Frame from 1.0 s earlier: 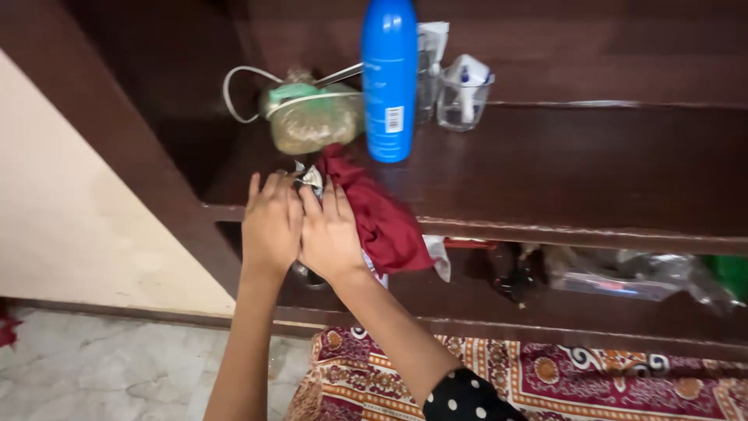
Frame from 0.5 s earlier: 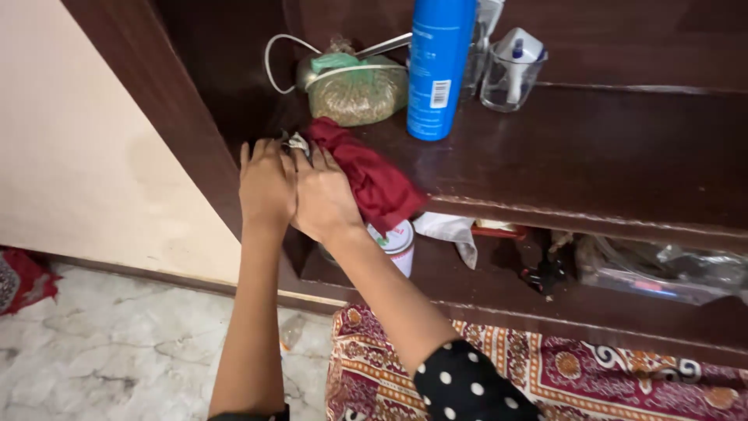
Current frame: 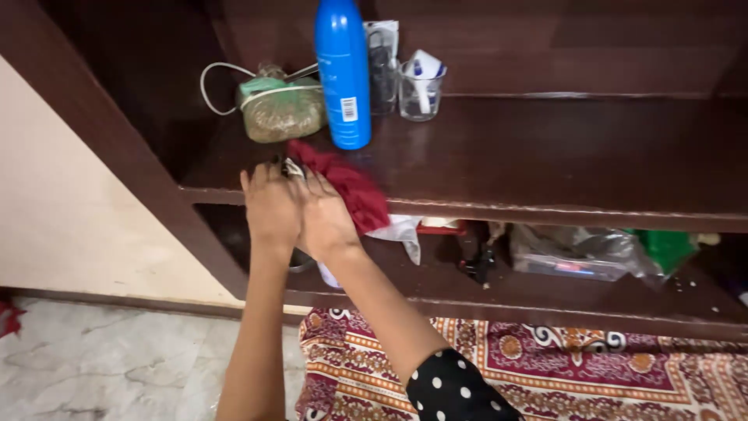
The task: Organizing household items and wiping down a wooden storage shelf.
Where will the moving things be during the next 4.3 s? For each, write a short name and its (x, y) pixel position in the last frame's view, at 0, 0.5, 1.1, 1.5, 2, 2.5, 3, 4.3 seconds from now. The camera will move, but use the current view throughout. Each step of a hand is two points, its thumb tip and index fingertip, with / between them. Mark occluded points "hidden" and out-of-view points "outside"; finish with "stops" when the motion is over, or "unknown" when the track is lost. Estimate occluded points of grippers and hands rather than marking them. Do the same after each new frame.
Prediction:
dark red cloth with black-and-white patterned part: (330, 187) (434, 208) (605, 221) outside outside outside outside outside
left hand: (292, 178)/(279, 163) (395, 185)/(385, 178) (563, 197)/(550, 189) (701, 212)/(683, 200) outside outside outside (740, 212)/(737, 182)
right hand: (290, 219)/(292, 174) (388, 224)/(396, 185) (547, 231)/(566, 195) (680, 237)/(699, 211) outside outside outside (727, 224)/outside

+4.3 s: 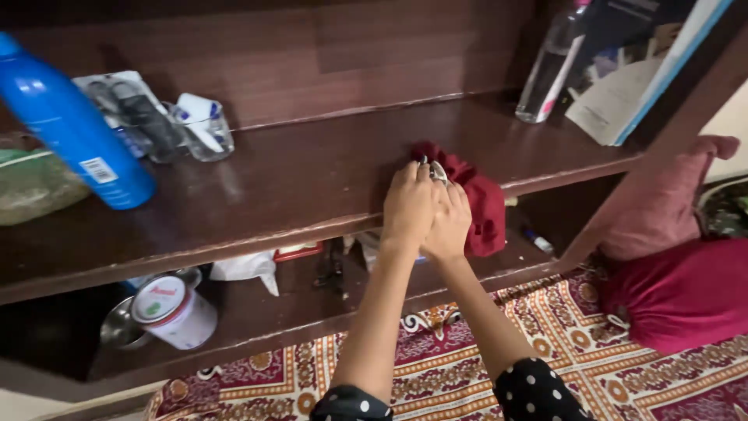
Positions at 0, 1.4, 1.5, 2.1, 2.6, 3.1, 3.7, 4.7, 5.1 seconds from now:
dark red cloth with black-and-white patterned part: (460, 196) (343, 196) (378, 184) (373, 181) (386, 186) (417, 180) (406, 177) (357, 192) (481, 166)
left hand: (431, 189)/(425, 167) (260, 194)/(245, 163) (267, 200)/(255, 168) (269, 199)/(263, 176) (267, 200)/(260, 176) (268, 199)/(261, 176) (266, 199)/(260, 176) (264, 201)/(257, 185) (262, 200)/(256, 177)
right hand: (410, 203)/(426, 177) (308, 205)/(323, 190) (349, 190)/(361, 177) (341, 187)/(352, 174) (361, 192)/(369, 179) (384, 184)/(392, 173) (388, 188)/(396, 179) (336, 199)/(343, 189) (449, 170)/(459, 153)

